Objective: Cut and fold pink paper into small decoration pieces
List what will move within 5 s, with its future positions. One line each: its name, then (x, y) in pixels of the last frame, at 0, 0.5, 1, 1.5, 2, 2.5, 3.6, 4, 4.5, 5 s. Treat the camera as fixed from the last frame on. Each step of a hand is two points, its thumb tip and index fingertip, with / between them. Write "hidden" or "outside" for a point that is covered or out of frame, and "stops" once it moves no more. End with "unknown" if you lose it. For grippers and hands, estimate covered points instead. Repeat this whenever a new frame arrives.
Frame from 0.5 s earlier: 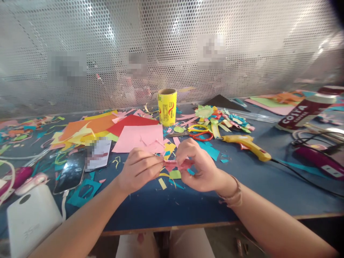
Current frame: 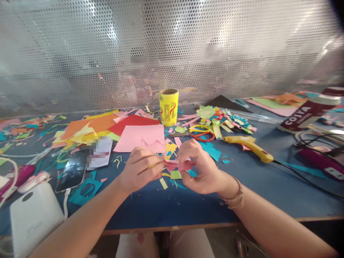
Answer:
folded pink paper decoration: (172, 164) (170, 163) (160, 146) (158, 143) (172, 164) (173, 164) hidden hidden (168, 163) (173, 162)
thin teal paper strip: hidden hidden (186, 155) (186, 155) (186, 155) hidden (169, 157) (169, 157) (173, 163) (217, 116)
left hand: (163, 170)/(165, 167) (162, 166)/(165, 165) (155, 147)/(155, 148) (148, 145)/(149, 145) (161, 166)/(166, 166) (164, 169)/(166, 168) (168, 171)/(168, 172) stops
right hand: (185, 169)/(180, 165) (183, 168)/(177, 164) (186, 145)/(185, 133) (210, 133)/(205, 133) (192, 149)/(191, 151) (182, 150)/(178, 150) (173, 165)/(173, 171) (174, 162)/(172, 165) (176, 160)/(174, 163) (222, 118)/(223, 118)

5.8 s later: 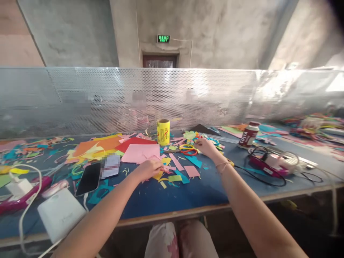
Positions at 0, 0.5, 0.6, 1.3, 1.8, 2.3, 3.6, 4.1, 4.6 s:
folded pink paper decoration: (166, 168) (153, 158) (152, 156) (154, 152) (153, 152) (149, 154) (153, 155) (151, 157) (151, 156)
yellow hot glue gun: (221, 158) (221, 158) (221, 158) (221, 158) (221, 158) (221, 158) (221, 158) (221, 158) (215, 155)
left hand: (161, 169)/(165, 170) (152, 153)/(155, 151) (151, 153)/(153, 148) (151, 152)/(152, 144) (148, 150)/(150, 143) (143, 149)/(142, 148) (153, 156)/(152, 154) (150, 153)/(148, 151) (151, 153)/(149, 151)
right hand: (195, 145)/(194, 147) (191, 155)/(191, 143) (190, 155)/(188, 143) (157, 155)/(156, 150) (161, 153)/(160, 149) (165, 147)/(165, 145) (157, 154)/(158, 151) (173, 148)/(170, 146) (213, 157)/(219, 156)

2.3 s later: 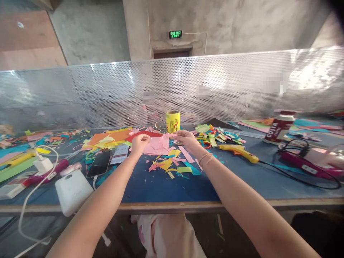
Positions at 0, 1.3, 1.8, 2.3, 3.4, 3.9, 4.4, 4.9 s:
yellow hot glue gun: (241, 151) (241, 151) (241, 151) (232, 148) (187, 132) (187, 132) (187, 131) (209, 145)
left hand: (150, 139)/(149, 138) (161, 145)/(160, 144) (158, 142)/(155, 140) (158, 142)/(156, 140) (160, 143)/(158, 141) (161, 144)/(158, 142) (161, 143)/(160, 142) (156, 141)/(153, 138)
right hand: (173, 136)/(174, 135) (165, 143)/(166, 141) (183, 139)/(180, 137) (231, 151)/(238, 151) (190, 137)/(194, 137) (189, 137)/(195, 137) (191, 137)/(195, 137) (204, 143)/(211, 140)

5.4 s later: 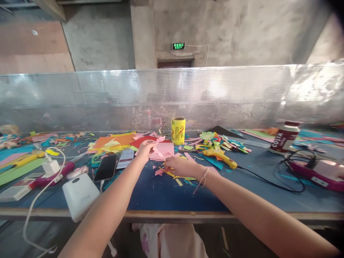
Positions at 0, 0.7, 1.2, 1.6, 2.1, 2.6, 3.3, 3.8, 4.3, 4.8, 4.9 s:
folded pink paper decoration: (157, 143) (168, 150) stops
left hand: (159, 143)/(154, 142) (164, 149)/(160, 145) (164, 149)/(160, 145) (166, 149)/(162, 146) (165, 149)/(161, 145) (166, 149)/(162, 146) (168, 149)/(164, 146) stops
right hand: (167, 170)/(165, 172) (181, 149)/(180, 147) (181, 149)/(180, 147) (181, 147)/(182, 144) (183, 145)/(182, 141) (182, 145)/(183, 142) (180, 145)/(182, 146) stops

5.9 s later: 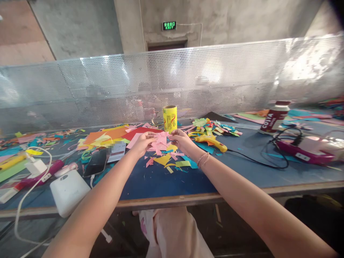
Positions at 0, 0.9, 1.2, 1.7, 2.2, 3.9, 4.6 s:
folded pink paper decoration: (160, 139) (161, 139) (161, 139) (162, 139) (162, 139) (152, 134) (155, 134)
yellow hot glue gun: (213, 141) (213, 141) (213, 141) (213, 141) (213, 141) (200, 123) (183, 124)
left hand: (158, 138)/(156, 135) (162, 140)/(159, 137) (162, 140)/(159, 137) (161, 140)/(158, 137) (161, 141)/(159, 137) (152, 134)/(148, 133) (153, 135)/(150, 134)
right hand: (169, 137)/(174, 134) (170, 139)/(173, 133) (171, 139)/(173, 133) (171, 138)/(173, 133) (171, 139)/(173, 132) (198, 131)/(202, 128) (185, 132)/(187, 129)

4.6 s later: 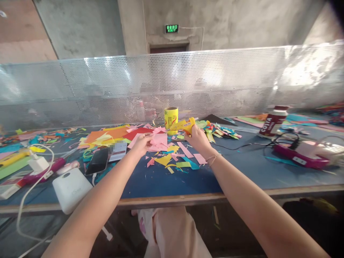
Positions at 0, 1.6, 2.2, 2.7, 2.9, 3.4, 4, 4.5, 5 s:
folded pink paper decoration: (157, 135) (151, 128) (146, 125) (150, 127) (151, 128) (159, 130) (160, 133) (162, 134) (163, 135)
yellow hot glue gun: (184, 126) hidden (204, 145) stops
small pink paper cutout: (150, 162) (150, 162) (150, 163) (165, 140) (167, 138) (178, 131) (175, 132) stops
left hand: (155, 136)/(152, 134) (151, 131)/(148, 130) (146, 129)/(143, 128) (150, 132)/(146, 130) (150, 133)/(147, 130) (157, 137)/(153, 133) (158, 137)/(155, 134) (159, 138)/(155, 134) (160, 139)/(157, 135)

